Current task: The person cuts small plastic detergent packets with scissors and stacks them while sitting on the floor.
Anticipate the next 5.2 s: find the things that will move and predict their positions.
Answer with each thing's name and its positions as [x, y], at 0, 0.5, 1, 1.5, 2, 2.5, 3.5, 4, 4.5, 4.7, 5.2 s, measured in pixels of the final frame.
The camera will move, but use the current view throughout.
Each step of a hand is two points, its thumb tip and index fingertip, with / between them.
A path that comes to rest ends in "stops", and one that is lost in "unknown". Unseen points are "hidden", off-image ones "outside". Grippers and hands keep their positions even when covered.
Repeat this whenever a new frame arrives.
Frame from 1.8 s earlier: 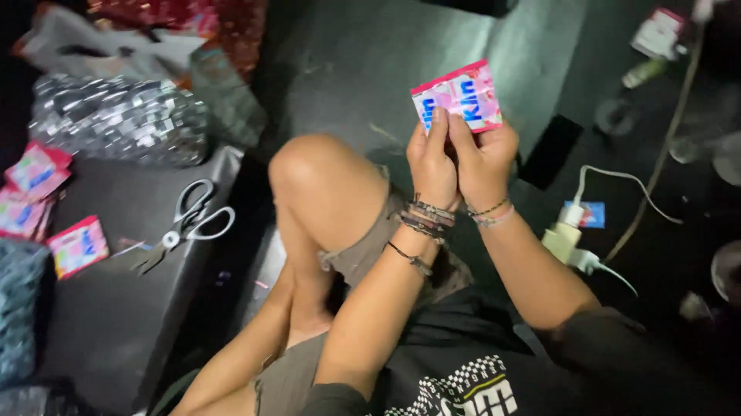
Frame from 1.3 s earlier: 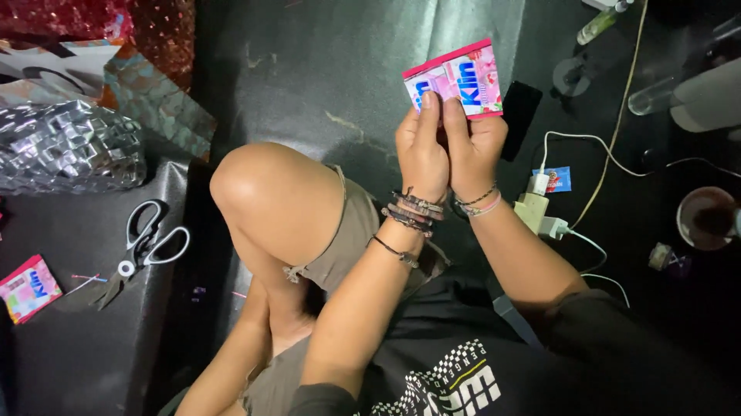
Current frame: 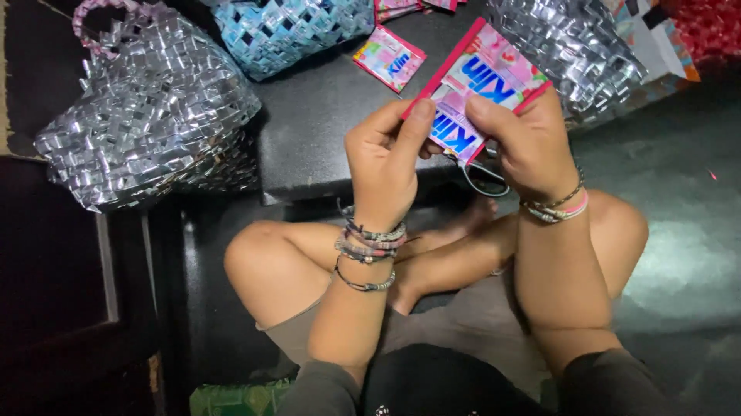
gray-handled scissors: [480, 171] [480, 171] [480, 171] [480, 171] [480, 171] [480, 171] [480, 171] [452, 135] [448, 168] [441, 158] [436, 153]
pink Klin detergent packet: [478, 90] [454, 82] [437, 76] [445, 74] [445, 76] [428, 74] [396, 86] [391, 100] [391, 100] stops
small lilac packet cutout: [456, 133] [438, 109] [442, 103] [448, 108] [450, 109] [436, 104] [387, 108] [379, 119] [379, 121] stops
left hand: [425, 115]/[435, 114] [378, 108]/[419, 114] [404, 115]/[419, 124] [402, 117]/[423, 138] [407, 121]/[424, 141] [412, 123]/[417, 125] [377, 96]/[379, 105] [371, 109]/[374, 115] [371, 109]/[374, 115] [374, 111]/[377, 117] [376, 114]/[378, 118]
right hand: [478, 105]/[468, 97] [458, 93]/[452, 106] [418, 145]/[462, 53] [421, 143]/[434, 91] [422, 144]/[434, 94] [470, 115]/[484, 40] [475, 155]/[479, 120] [478, 174]/[482, 130] [473, 201]/[470, 165] [468, 187]/[465, 154] [460, 179]/[458, 151]

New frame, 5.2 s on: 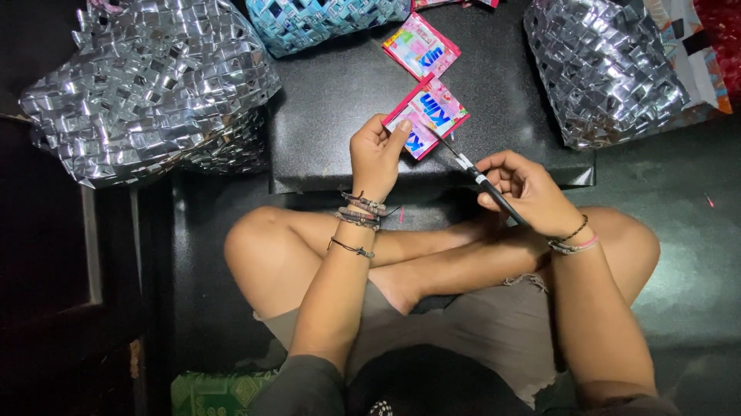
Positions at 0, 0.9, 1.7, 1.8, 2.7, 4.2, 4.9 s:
gray-handled scissors: [476, 176] [482, 179] [491, 173] [493, 172] [488, 174] stops
pink Klin detergent packet: [427, 116] [430, 122] [436, 113] [439, 111] [440, 107] [443, 112] [449, 117]
small lilac packet cutout: [415, 135] [416, 139] [415, 130] [387, 136] [307, 98] stops
left hand: [406, 123]/[406, 127] [414, 138]/[413, 115] [395, 121]/[396, 121] [372, 115]/[374, 115] [430, 118]/[428, 127] [429, 121]/[431, 130] [426, 111]/[426, 116]

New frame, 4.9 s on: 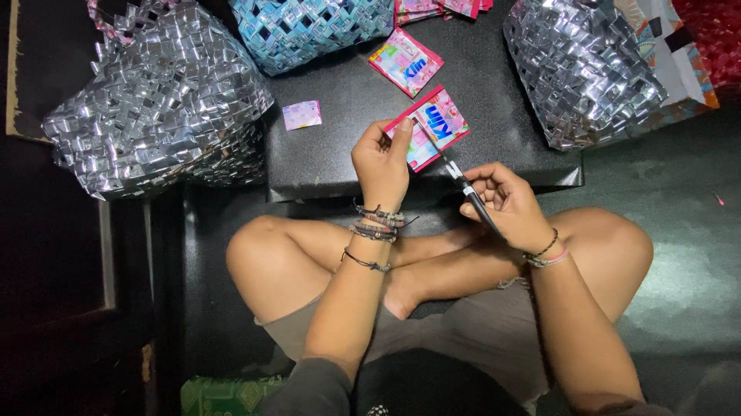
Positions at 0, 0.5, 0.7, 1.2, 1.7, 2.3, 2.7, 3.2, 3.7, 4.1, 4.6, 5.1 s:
gray-handled scissors: [463, 183] [463, 182] [462, 180] [459, 179] [460, 180] [483, 148] [469, 143] [463, 137] stops
pink Klin detergent packet: [428, 127] [431, 131] [430, 131] [429, 134] [431, 138] [388, 136] [396, 153] [393, 137] [397, 152] [412, 159] [416, 157] [423, 157]
left hand: [405, 123]/[407, 127] [408, 125]/[409, 129] [407, 127]/[409, 130] [409, 129]/[411, 134] [413, 132]/[415, 136] [371, 121]/[381, 128] [390, 134]/[390, 128] [388, 134]/[395, 133] [394, 134]/[383, 166] [414, 146]/[398, 169] [367, 142]/[398, 152] [403, 167]/[407, 166]
right hand: [463, 207]/[467, 174] [464, 207]/[467, 175] [464, 207]/[467, 175] [462, 207]/[466, 175] [461, 205]/[466, 174] [490, 179]/[508, 152] [482, 175]/[489, 146] [395, 148]/[416, 167] [408, 155]/[416, 142] [419, 166]/[432, 164] [425, 169]/[427, 184] [425, 158]/[427, 175]

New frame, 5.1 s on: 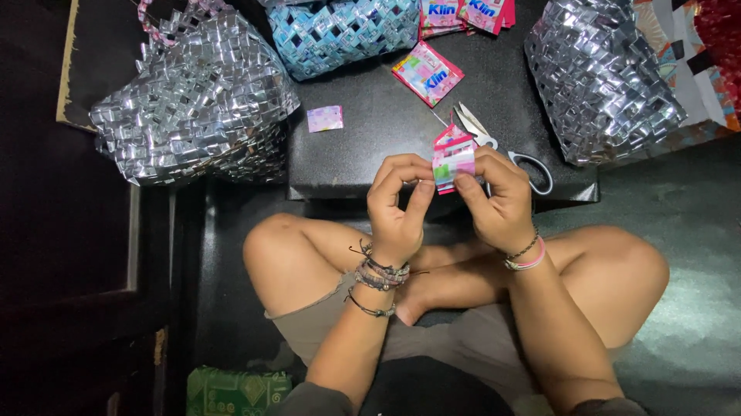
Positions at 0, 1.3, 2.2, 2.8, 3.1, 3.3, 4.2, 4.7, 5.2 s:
gray-handled scissors: [496, 150] [494, 154] [495, 204] [490, 206] [490, 205] [490, 205] [488, 204] [498, 152] [496, 151]
pink Klin detergent packet: [453, 169] [424, 174] [425, 190] [427, 196] [427, 196] [426, 196] [435, 196] [419, 176] [441, 194]
left hand: [433, 177]/[436, 176] [429, 179]/[441, 167] [429, 188]/[429, 191] [434, 193]/[432, 200] [433, 193]/[431, 201] [432, 192]/[434, 198] [440, 195]/[435, 201] [424, 176]/[423, 193] [442, 195]/[439, 206]
right hand: [454, 170]/[455, 186] [510, 191]/[522, 139] [514, 249]/[495, 195] [506, 250]/[489, 198] [506, 248]/[488, 199] [503, 243]/[488, 199] [501, 238]/[488, 199] [506, 187]/[520, 148] [455, 191]/[449, 189]

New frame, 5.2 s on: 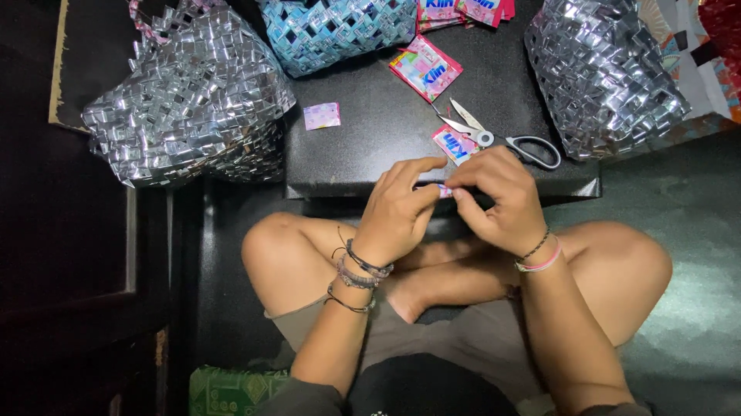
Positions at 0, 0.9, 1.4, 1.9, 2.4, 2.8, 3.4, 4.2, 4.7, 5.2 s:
gray-handled scissors: [494, 142] [494, 142] [494, 142] [494, 142] [488, 148] [482, 148] [477, 189] [480, 194] [501, 156] [484, 148]
pink Klin detergent packet: [438, 191] [422, 174] [424, 171] [389, 169] [396, 173] [405, 178] [408, 178] [414, 183] [404, 178] [411, 163]
left hand: [438, 192]/[435, 203] [422, 180]/[433, 182] [423, 178]/[438, 171] [393, 164]/[406, 173] [401, 165]/[406, 179] [416, 168]/[417, 182] [418, 175]/[422, 183] [421, 181]/[417, 193] [414, 173]/[416, 185] [412, 172]/[425, 173]
right hand: [451, 188]/[446, 186] [437, 191]/[437, 190] [432, 190]/[439, 182] [438, 198]/[430, 184] [499, 181]/[512, 140] [496, 182]/[502, 138] [483, 227]/[482, 177] [487, 228]/[485, 187] [496, 188]/[512, 149] [487, 167]/[488, 144]

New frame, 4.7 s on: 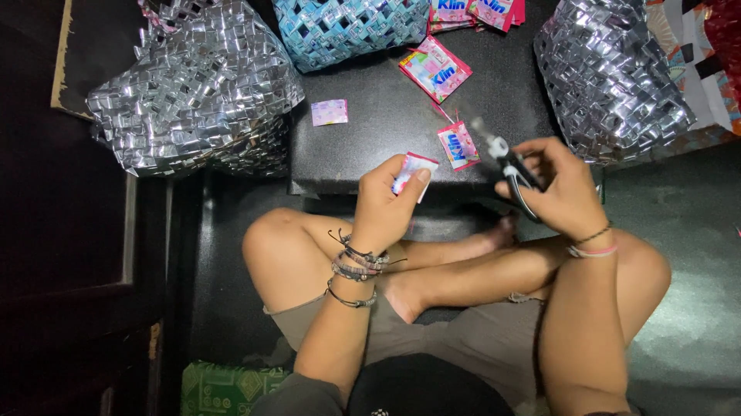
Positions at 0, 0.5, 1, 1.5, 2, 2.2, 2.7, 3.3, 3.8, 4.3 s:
gray-handled scissors: [507, 159] [492, 150] stops
pink Klin detergent packet: [416, 176] [424, 161] [459, 184] [443, 185] [460, 187] [456, 185] [439, 174] [365, 89] [358, 72] [369, 79]
left hand: [424, 172]/[426, 184] [422, 170]/[435, 172] [455, 201]/[455, 190] [456, 205]/[435, 193] [443, 183]/[427, 160] [474, 208]/[438, 171] [430, 188]/[426, 178] [350, 121]/[340, 108] [355, 123]/[344, 111] [358, 127]/[344, 115]
right hand: [500, 191]/[518, 152] [493, 169]/[496, 147] [480, 171]/[483, 179] [458, 187]/[454, 159] [477, 168]/[468, 162] [474, 168]/[471, 162] [462, 179]/[466, 160] [376, 94]/[370, 88] [366, 92]/[360, 77] [444, 113]/[443, 99]

